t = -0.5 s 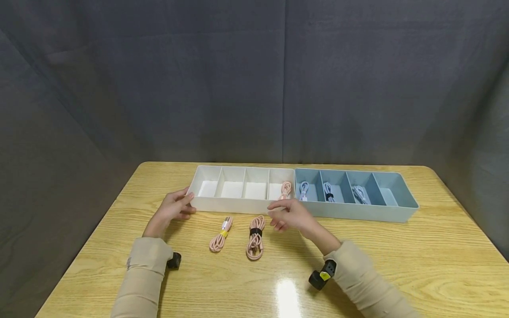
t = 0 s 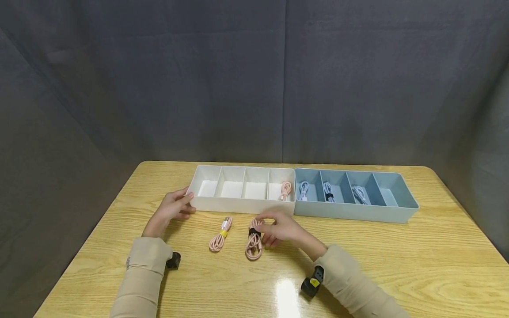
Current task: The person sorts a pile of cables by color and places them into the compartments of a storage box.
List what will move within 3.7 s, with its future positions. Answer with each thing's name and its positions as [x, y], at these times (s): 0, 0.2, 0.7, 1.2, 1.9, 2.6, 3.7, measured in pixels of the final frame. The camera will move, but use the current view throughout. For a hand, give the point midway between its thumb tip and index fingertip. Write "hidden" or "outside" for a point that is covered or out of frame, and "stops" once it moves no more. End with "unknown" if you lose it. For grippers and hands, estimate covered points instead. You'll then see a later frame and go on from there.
pink coiled cable with black strap: [254, 239] [253, 240] [252, 240] [252, 240] [251, 240] [253, 223] [255, 189]
right hand: [256, 220] [255, 220] [253, 220] [252, 222] [252, 220] [253, 206] [257, 175]

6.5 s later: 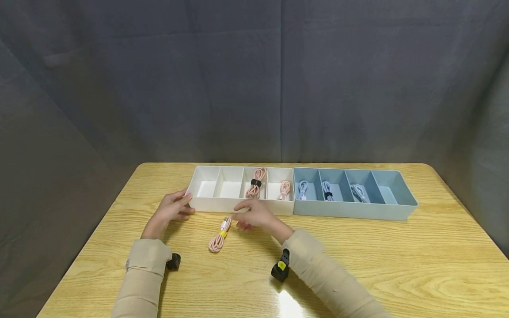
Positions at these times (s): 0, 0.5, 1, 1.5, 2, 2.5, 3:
pink coiled cable with yellow strap: [220, 236] [220, 236] [220, 238] [221, 236] [220, 225] [220, 207] [223, 190]
right hand: [235, 210] [230, 215] [228, 219] [230, 217] [228, 206] [228, 191] [232, 176]

